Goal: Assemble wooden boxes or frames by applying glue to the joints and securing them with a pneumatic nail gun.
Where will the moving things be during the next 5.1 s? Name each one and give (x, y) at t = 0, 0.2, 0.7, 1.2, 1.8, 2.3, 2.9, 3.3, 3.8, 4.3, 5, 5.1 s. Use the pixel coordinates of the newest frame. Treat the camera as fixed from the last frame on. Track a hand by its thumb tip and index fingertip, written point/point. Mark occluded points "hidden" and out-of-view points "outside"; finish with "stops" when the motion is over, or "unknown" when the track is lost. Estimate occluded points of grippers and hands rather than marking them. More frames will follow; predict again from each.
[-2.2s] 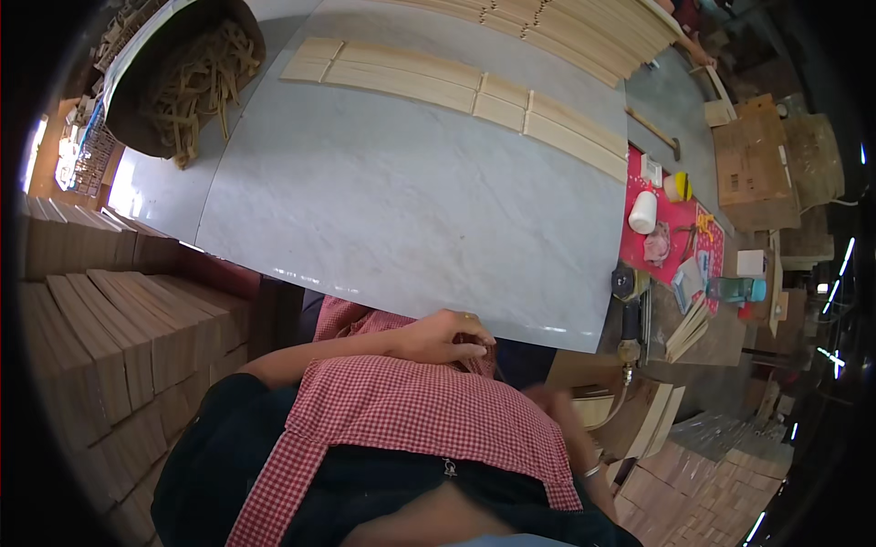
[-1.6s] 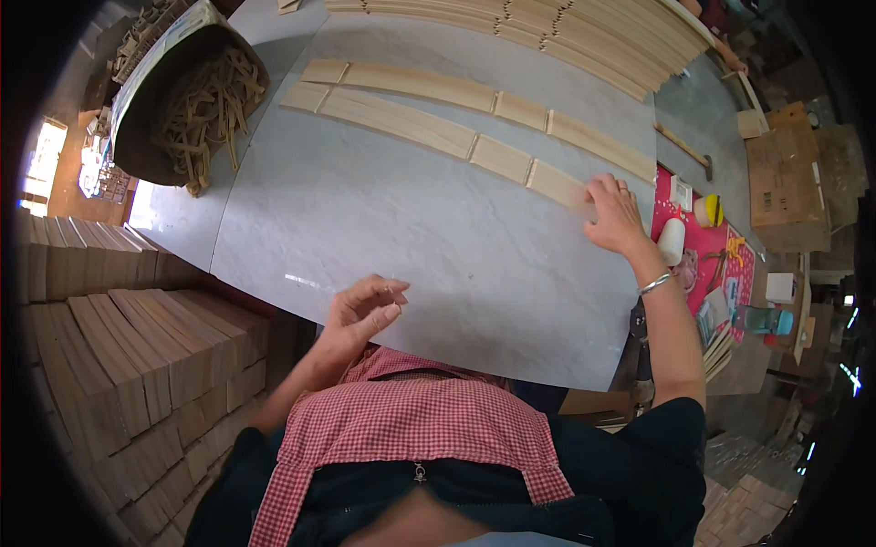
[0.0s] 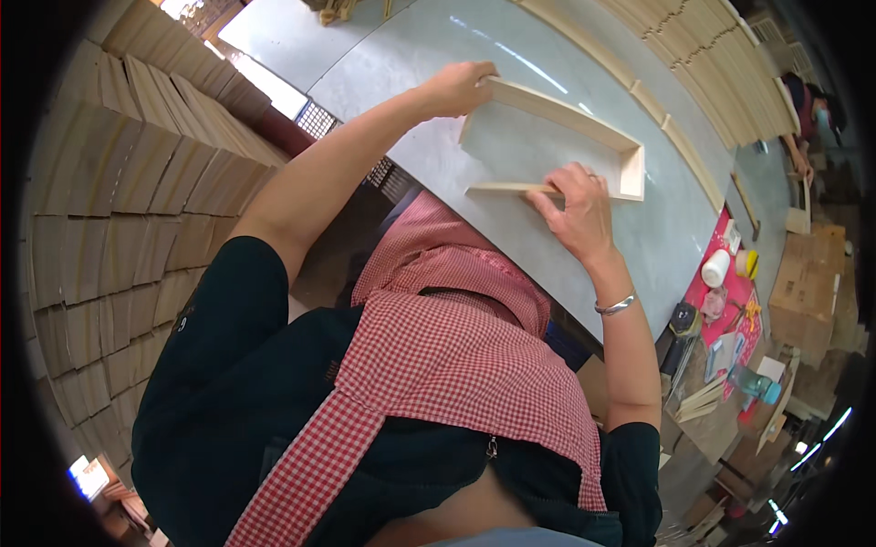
grooved wooden strip folding into a box frame: (554, 144) (551, 148) (551, 144) (554, 146) (547, 131) (515, 155) (551, 169) (555, 176) (563, 184) stops
tan rubber band: hidden hidden hidden hidden hidden outside (554, 15) (513, 111) (533, 156) (570, 242) (545, 207) (544, 210)
left hand: (478, 95)/(485, 90) (492, 96)/(496, 87) (496, 102)/(498, 88) (471, 156)/(504, 96) (477, 165)/(513, 109) (487, 187)/(529, 132) (474, 183)/(509, 113) (476, 188)/(503, 104) (477, 176)/(507, 113) (462, 180)/(495, 114) (476, 161)/(486, 127) (474, 153)/(482, 135)
right hand: (537, 192)/(547, 190) (519, 177)/(532, 175) (522, 169)/(533, 166) (506, 166)/(502, 148) (480, 139)/(466, 117) (394, 18)/(404, 16) (560, 33)/(567, 39) (532, 117)/(533, 119) (462, 194)/(479, 189) (646, 280)/(655, 257) (622, 259)/(641, 230) (620, 259)/(637, 229)

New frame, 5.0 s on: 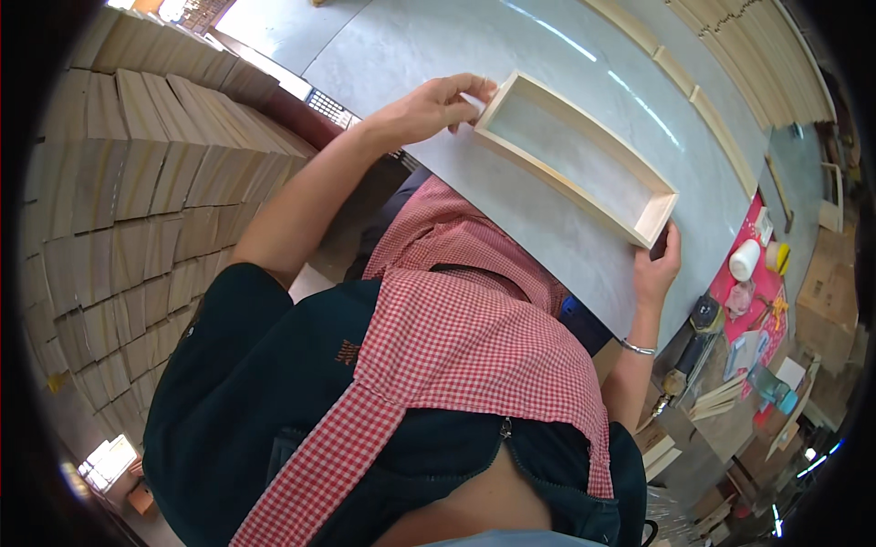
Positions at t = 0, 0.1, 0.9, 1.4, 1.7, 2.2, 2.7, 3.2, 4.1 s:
white glue bottle with red nozzle: (745, 260) (745, 260) (745, 260) (745, 254) (742, 256) (733, 241) (591, 172) (600, 156) (653, 171)
left hand: (480, 133)/(492, 96) (477, 126)/(488, 105) (469, 138)/(477, 109) (449, 149)/(452, 118) (485, 172)/(508, 134) (558, 182)/(579, 167) (545, 226)/(565, 204) stops
right hand: (644, 243)/(666, 212) (642, 243)/(662, 212) (649, 242)/(644, 232) (729, 240)/(749, 248) (738, 248)/(742, 267) (734, 253)/(741, 251) (585, 180)/(624, 158) (589, 157)/(633, 143) (643, 170)/(685, 170)

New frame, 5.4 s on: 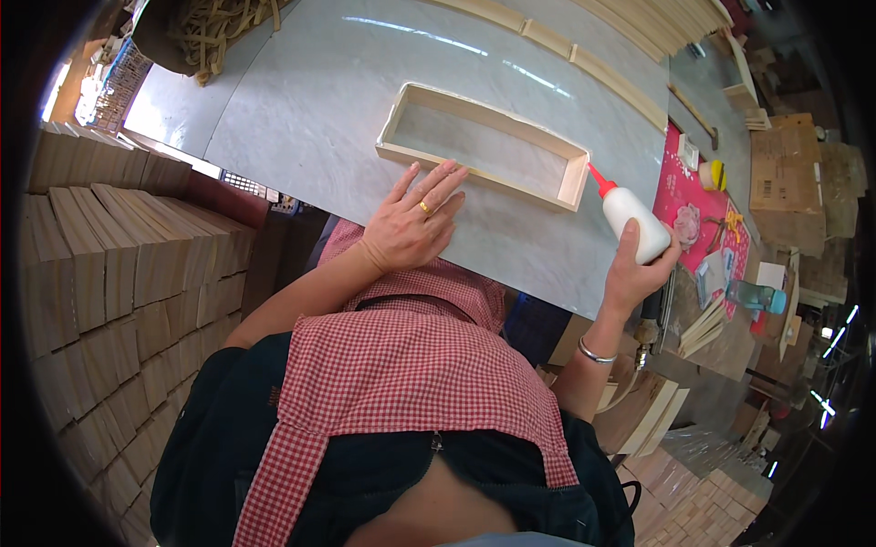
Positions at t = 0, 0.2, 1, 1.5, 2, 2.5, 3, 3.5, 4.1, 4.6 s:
white glue bottle with red nozzle: (634, 223) (628, 247) (471, 179) (551, 225) (612, 266) (672, 235) (681, 193) stops
thin rectangular wooden panel: hidden hidden hidden hidden hidden hidden hidden (657, 401) (643, 435) (480, 197)
left hand: (448, 225)/(458, 198) (448, 224)/(458, 198) (456, 230)/(462, 202) (455, 224)/(458, 200) (450, 224)/(455, 199) (446, 225)/(451, 199) (431, 221)/(444, 196) (429, 214)/(443, 191) (437, 217)/(454, 196) (417, 184)/(434, 169)
right hand: (633, 223)/(659, 225) (629, 248)/(656, 247) (464, 188)/(506, 160) (551, 228)/(586, 214) (615, 266)/(642, 262) (675, 238)/(684, 248) (690, 195)/(698, 205) (655, 386)/(650, 395) (629, 410)/(628, 434) (533, 268)/(547, 196)

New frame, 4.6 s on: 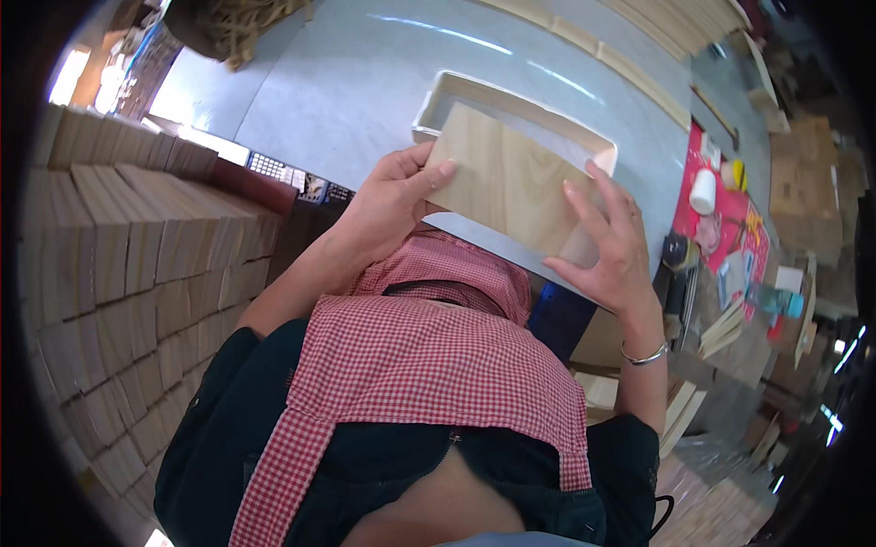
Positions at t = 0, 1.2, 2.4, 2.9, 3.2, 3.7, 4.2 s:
grooved wooden strip folding into a box frame: (517, 120) (517, 120) (504, 165) (500, 170) (500, 177) (469, 168) (472, 165)
thin rectangular wooden panel: (513, 182) (494, 120) (519, 129) (519, 132) (516, 140) stops
left hand: (454, 166)/(469, 154) (412, 130)/(412, 128) (403, 133)/(399, 124) (399, 135)/(397, 130) (405, 151)/(393, 134) (575, 189)/(575, 153) (575, 183)/(568, 157)
right hand: (562, 255)/(578, 182) (552, 173)/(554, 114) (601, 208)/(603, 204) (601, 207)/(601, 206) (606, 211)/(606, 208) (609, 216)/(612, 207) (666, 282)/(686, 279)

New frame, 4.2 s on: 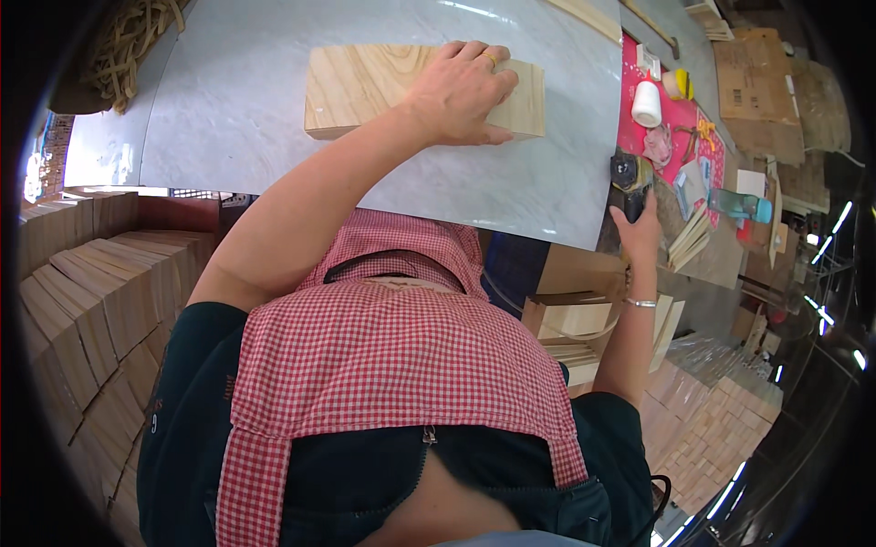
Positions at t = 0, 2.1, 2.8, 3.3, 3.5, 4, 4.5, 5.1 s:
grooved wooden strip folding into a box frame: (383, 127) (447, 129) (440, 130) (374, 100) (375, 99) (377, 102) (322, 92) (376, 102)
thin rectangular wooden panel: (422, 88) (446, 86) (440, 84) (432, 75) (430, 74) (441, 77) (352, 91) (415, 82)
yellow and black pneumatic nail gun: (631, 179) (559, 142) (548, 130) (431, 126) (424, 127) (428, 136) (496, 151) (524, 216)
left hand: (500, 121)/(487, 95) (356, 109)/(359, 70) (363, 133)/(358, 80) (369, 130)/(368, 71) (373, 130)/(370, 70) (375, 133)/(372, 69) (355, 217)/(318, 159) outside
right hand: (622, 204)/(642, 198) (549, 184)/(561, 186) (542, 179)/(556, 175) (458, 186)/(477, 166) (450, 187)/(470, 171) (437, 195)/(458, 191) (502, 210)/(519, 200) (521, 260)/(546, 240)

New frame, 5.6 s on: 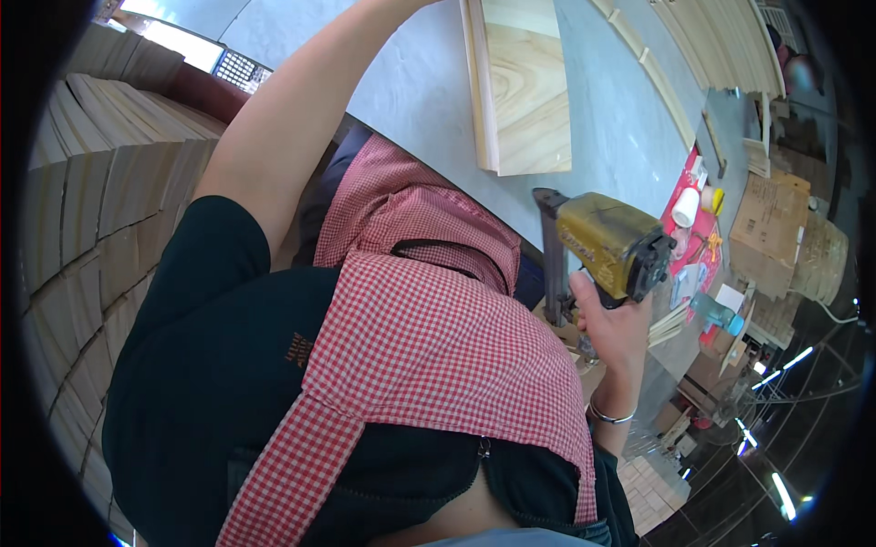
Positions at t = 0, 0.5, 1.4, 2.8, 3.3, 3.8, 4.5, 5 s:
grooved wooden strip folding into a box frame: (482, 85) (482, 74) (484, 93) (482, 103) (490, 101) (488, 103) (501, 123) (525, 157)
thin rectangular wooden panel: (527, 79) (529, 75) (531, 84) (530, 93) (537, 86) (536, 89) (524, 84) (528, 113)
yellow and black pneumatic nail gun: (606, 245) (576, 234) (589, 231) (618, 213) (599, 200) (598, 213) (639, 218) (644, 214)
left hand: outside outside outside outside outside outside (430, 63)/(409, 53) (483, 125)/(498, 85)
right hand: (577, 270)/(598, 255) (547, 272)/(559, 264) (555, 268)/(571, 248) (587, 243)/(600, 240) (556, 246)/(591, 206) (541, 262)/(577, 233) (606, 245)/(615, 243) (614, 243)/(620, 240)

